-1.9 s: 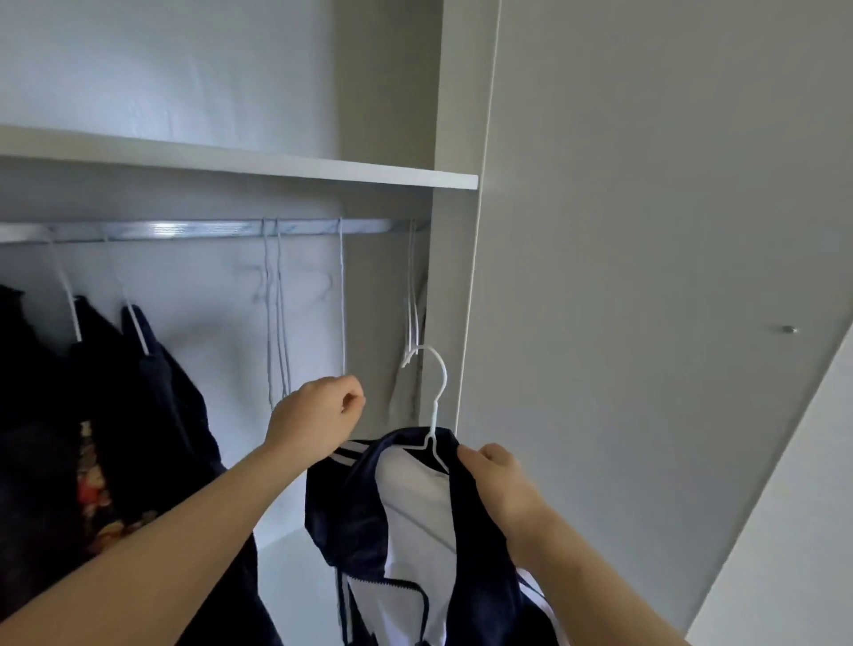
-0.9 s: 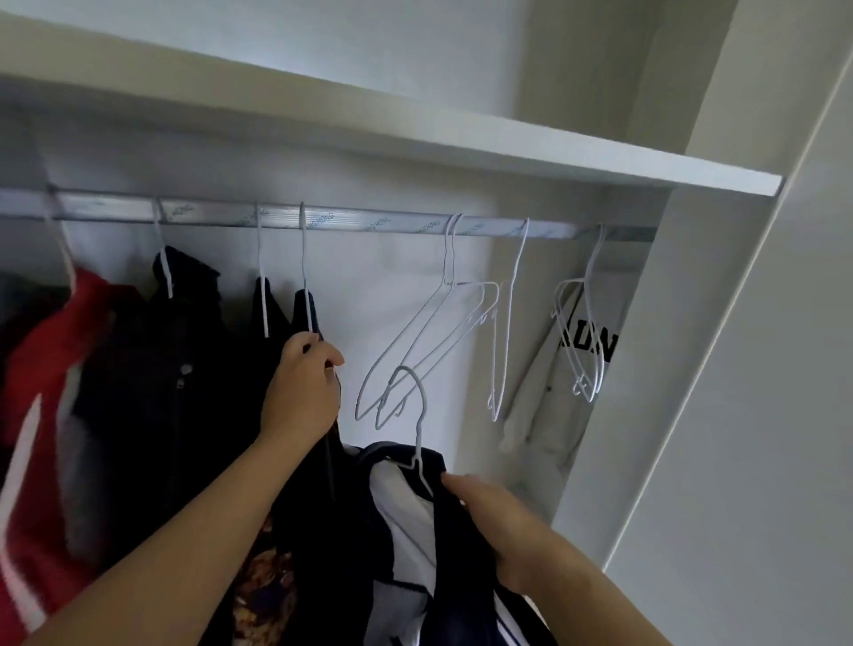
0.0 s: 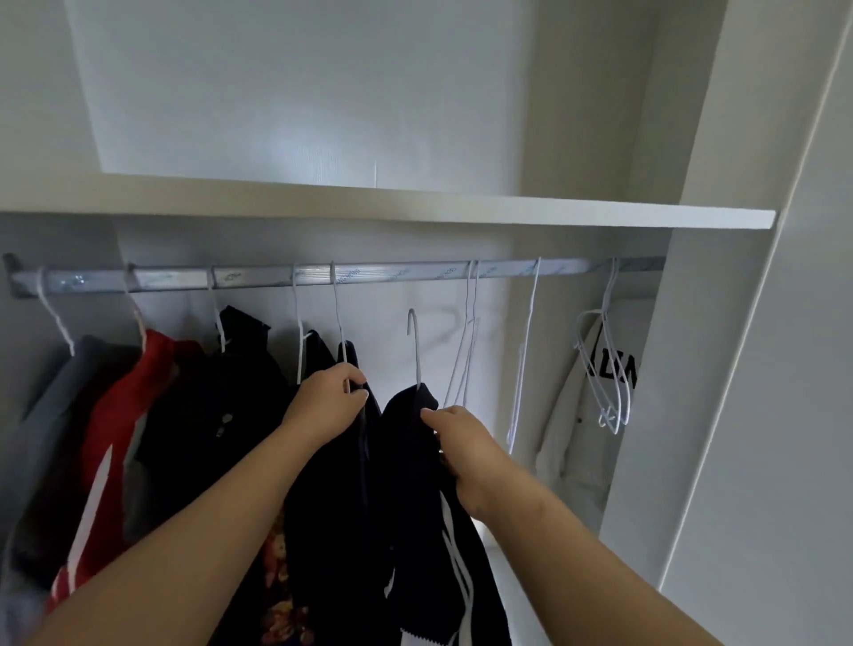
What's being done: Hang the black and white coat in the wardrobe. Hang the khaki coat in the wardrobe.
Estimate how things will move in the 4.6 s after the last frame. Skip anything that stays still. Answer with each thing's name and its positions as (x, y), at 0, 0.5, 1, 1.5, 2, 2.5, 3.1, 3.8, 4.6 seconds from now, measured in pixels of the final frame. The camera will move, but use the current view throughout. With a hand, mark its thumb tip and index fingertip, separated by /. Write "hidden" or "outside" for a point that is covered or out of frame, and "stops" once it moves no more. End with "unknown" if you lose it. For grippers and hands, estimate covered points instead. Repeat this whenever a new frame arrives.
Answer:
dark coat with white stripes on a hanger: (433, 526) (413, 420) (408, 433) (410, 443) (405, 431) hidden hidden hidden hidden
left hand: (362, 385)/(364, 377) (365, 366)/(364, 356) (360, 361)/(366, 359) (367, 347)/(369, 344) (585, 413)/(594, 417) unknown
right hand: (420, 415)/(411, 425) (400, 318)/(390, 321) (400, 348)/(404, 348) (407, 349)/(409, 343) (652, 445)/(650, 439) unknown

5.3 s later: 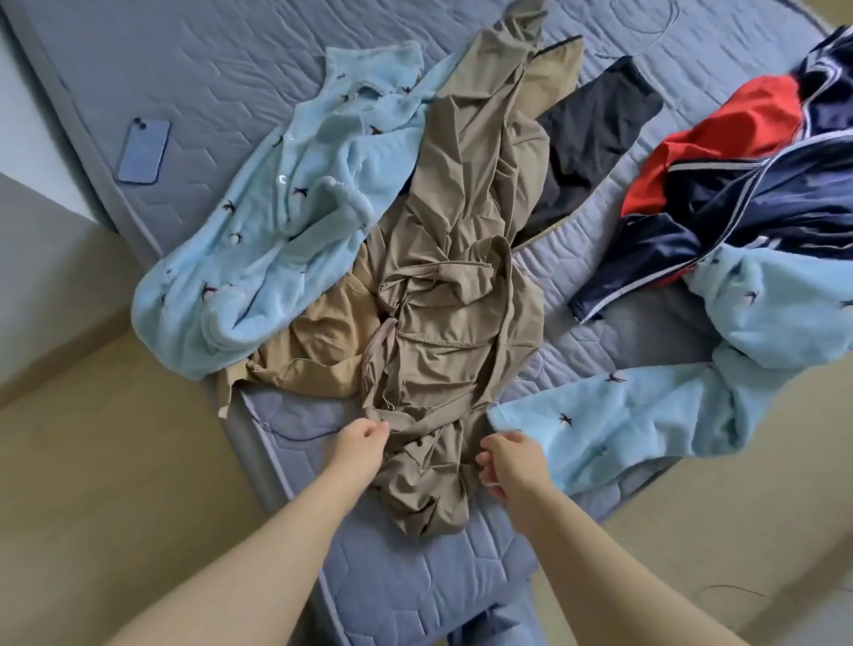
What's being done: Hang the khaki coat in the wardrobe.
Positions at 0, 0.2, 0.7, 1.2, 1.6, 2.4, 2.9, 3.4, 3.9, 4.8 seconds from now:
khaki zip-up coat: (453, 300) (453, 300) (447, 345) (455, 348) (473, 369) (452, 414) (402, 460) (309, 569) outside hidden
left hand: (382, 420)/(386, 438) (419, 409)/(408, 385) (413, 410)/(414, 406) (433, 399)/(434, 403) (468, 357)/(499, 337) (426, 407)/(436, 407) (338, 495)/(344, 481) (179, 598)/(188, 553) unknown
right hand: (493, 452)/(494, 449) (500, 428)/(496, 420) (481, 371)/(488, 380) (477, 402)/(473, 394) (501, 442)/(494, 439) (472, 477)/(469, 457) (415, 528)/(408, 516) (294, 535)/(305, 523) unknown

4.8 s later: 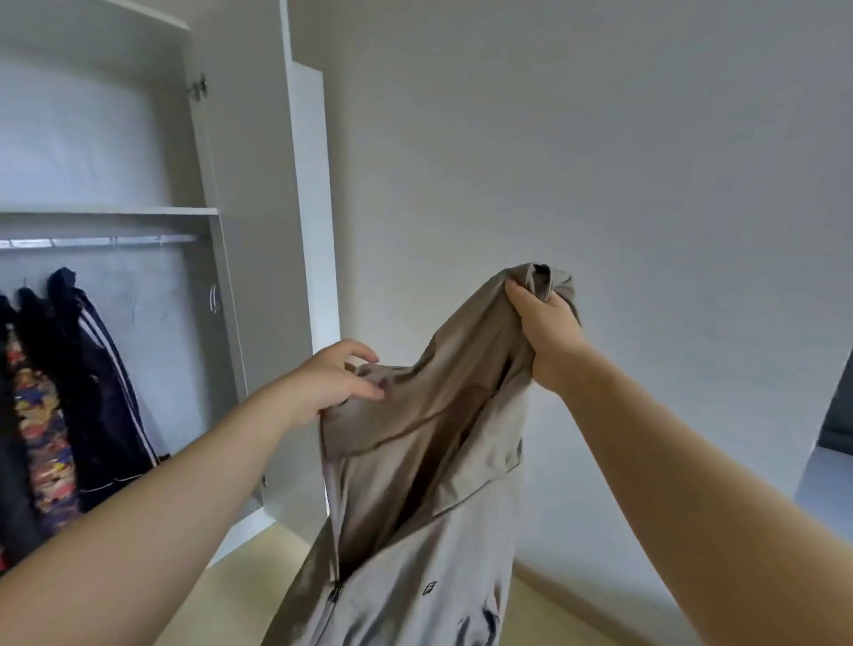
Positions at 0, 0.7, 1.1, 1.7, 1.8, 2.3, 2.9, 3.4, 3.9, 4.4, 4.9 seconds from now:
khaki zip-up coat: (426, 480) (381, 478) (377, 460) (254, 449) (250, 450) (169, 414) (132, 382) (80, 350) (25, 342) (62, 325) (66, 327)
white wire hanger: hidden (121, 287) (121, 287) (121, 287) (121, 287) (121, 287) (121, 287) (121, 287) (121, 287) (123, 289) (103, 270)
left hand: (384, 392)/(381, 361) (354, 336)/(357, 340) (343, 325)/(344, 324) (229, 266)/(236, 280) (212, 288)/(218, 295) (45, 347)/(50, 330) (41, 319)/(47, 321) (8, 292)/(23, 295) outside/(13, 279) (25, 276)/(42, 271) unknown
right hand: (503, 275)/(501, 282) (352, 393)/(342, 393) (430, 380)/(441, 380) (307, 413)/(293, 415) (315, 390)/(302, 397) (236, 304)/(219, 308) (182, 296)/(180, 303) (106, 304)/(98, 301) (106, 296)/(100, 294) (134, 301)/(132, 298) (123, 287)/(115, 285)

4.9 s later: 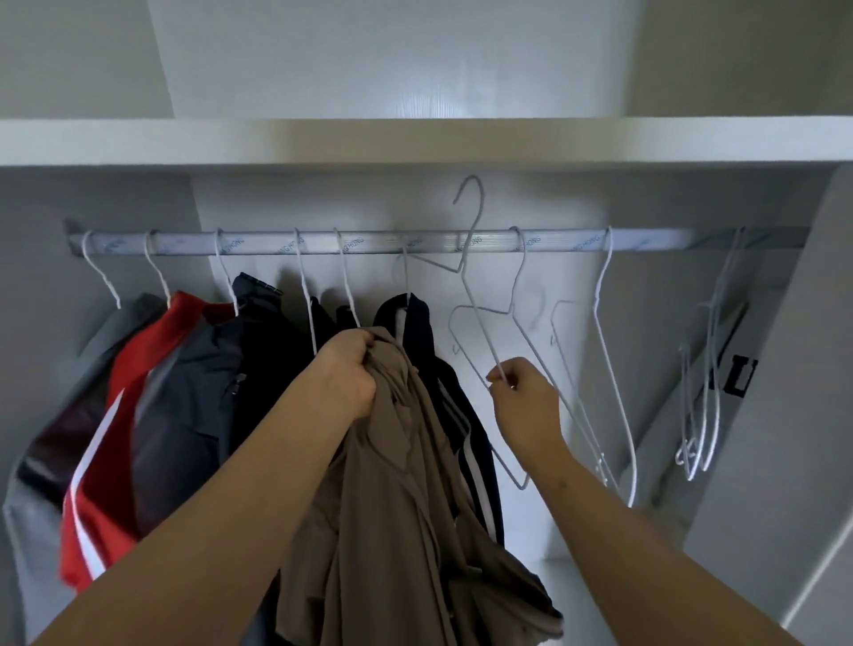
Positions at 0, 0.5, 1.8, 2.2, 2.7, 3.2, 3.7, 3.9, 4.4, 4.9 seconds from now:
khaki zip-up coat: (335, 562) (335, 598) outside hidden hidden hidden hidden hidden hidden hidden
white wire hanger: (473, 326) (449, 428) hidden hidden hidden hidden hidden hidden hidden hidden
right hand: (502, 381)/(489, 379) (450, 513)/(474, 537) unknown

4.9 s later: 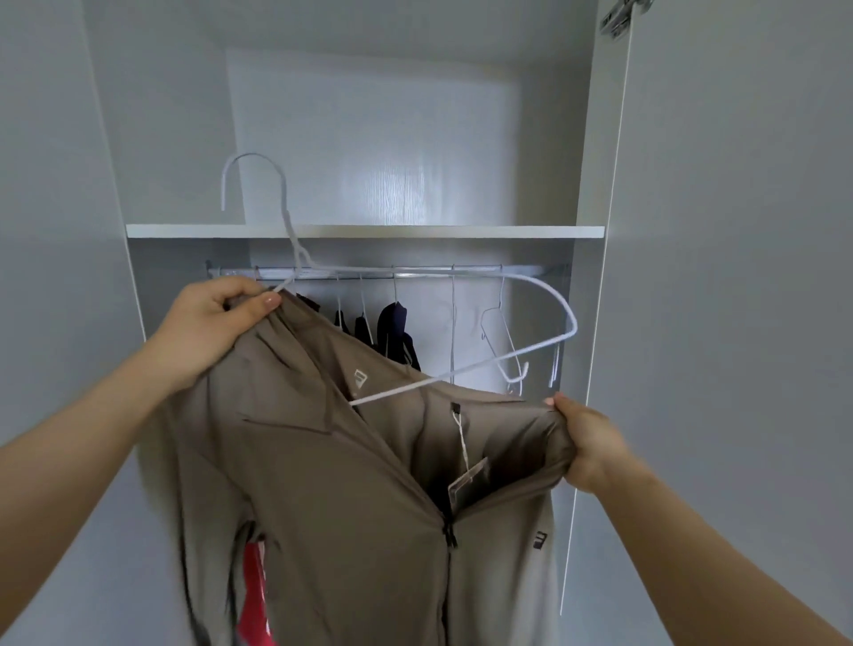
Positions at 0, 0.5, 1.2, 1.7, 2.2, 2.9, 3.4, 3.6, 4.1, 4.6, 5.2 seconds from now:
dark coat with white stripes on a hanger: (396, 340) (396, 340) (396, 340) (396, 340) (396, 340) (396, 340) (396, 340) (396, 340) (386, 370) (359, 366) (373, 349)
khaki zip-up coat: (360, 486) (372, 524) (402, 511) (388, 516) (437, 552) (489, 559) (525, 552) (536, 532) (472, 449) (427, 411) (425, 361)
white wire hanger: (340, 320) (378, 403) (403, 374) (416, 396) (445, 430) (517, 446) (566, 466) (549, 452) (485, 390) (451, 353) (432, 292)
left hand: (275, 295)/(286, 305) (322, 365)/(315, 374) (365, 351)/(365, 349) (336, 302)/(338, 283) (392, 401)/(400, 393) (480, 416)/(466, 438) (443, 395)/(451, 403) (413, 396)/(423, 401) (403, 370)/(420, 359) (394, 372)/(392, 363) (397, 345)/(401, 335)
right hand: (542, 395)/(536, 404) (551, 383)/(549, 382) (525, 360)/(528, 340) (495, 405)/(507, 414) (510, 432)/(503, 433) (508, 437)/(503, 438) (552, 455)/(550, 468) (537, 452)/(543, 452) (468, 397)/(468, 393) (441, 357)/(436, 356) (422, 302)/(415, 299)

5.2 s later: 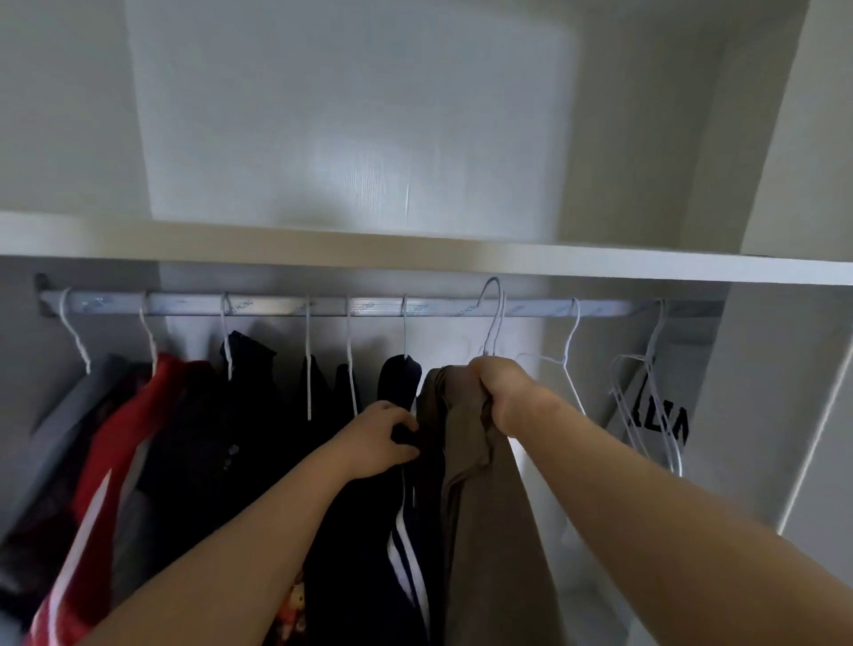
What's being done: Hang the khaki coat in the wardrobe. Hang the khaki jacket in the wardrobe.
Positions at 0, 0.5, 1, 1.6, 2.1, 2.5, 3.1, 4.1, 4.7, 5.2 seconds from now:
dark coat with white stripes on a hanger: (396, 513) (430, 493) (426, 500) (409, 532) (409, 532) (409, 532) (409, 532) hidden hidden hidden
khaki zip-up coat: (486, 506) (485, 471) (476, 476) (495, 490) (472, 482) (489, 504) (461, 569) hidden hidden hidden
white wire hanger: (489, 360) (469, 350) (453, 364) (454, 383) (454, 383) (454, 383) (454, 383) hidden hidden hidden
white wire hanger: (501, 340) (501, 340) (501, 340) (554, 378) (561, 383) (596, 396) (582, 416) hidden hidden hidden
left hand: (419, 451)/(421, 427) (439, 428)/(430, 396) (436, 420)/(429, 415) (503, 427)/(492, 418) (469, 448)/(467, 424) (467, 468)/(480, 439) (486, 499)/(505, 480) unknown
right hand: (469, 377)/(463, 376) (455, 371)/(457, 367) (440, 376)/(438, 380) (500, 436)/(492, 421) (517, 431)/(507, 414) (564, 433)/(570, 414) (557, 493)/(557, 480) unknown

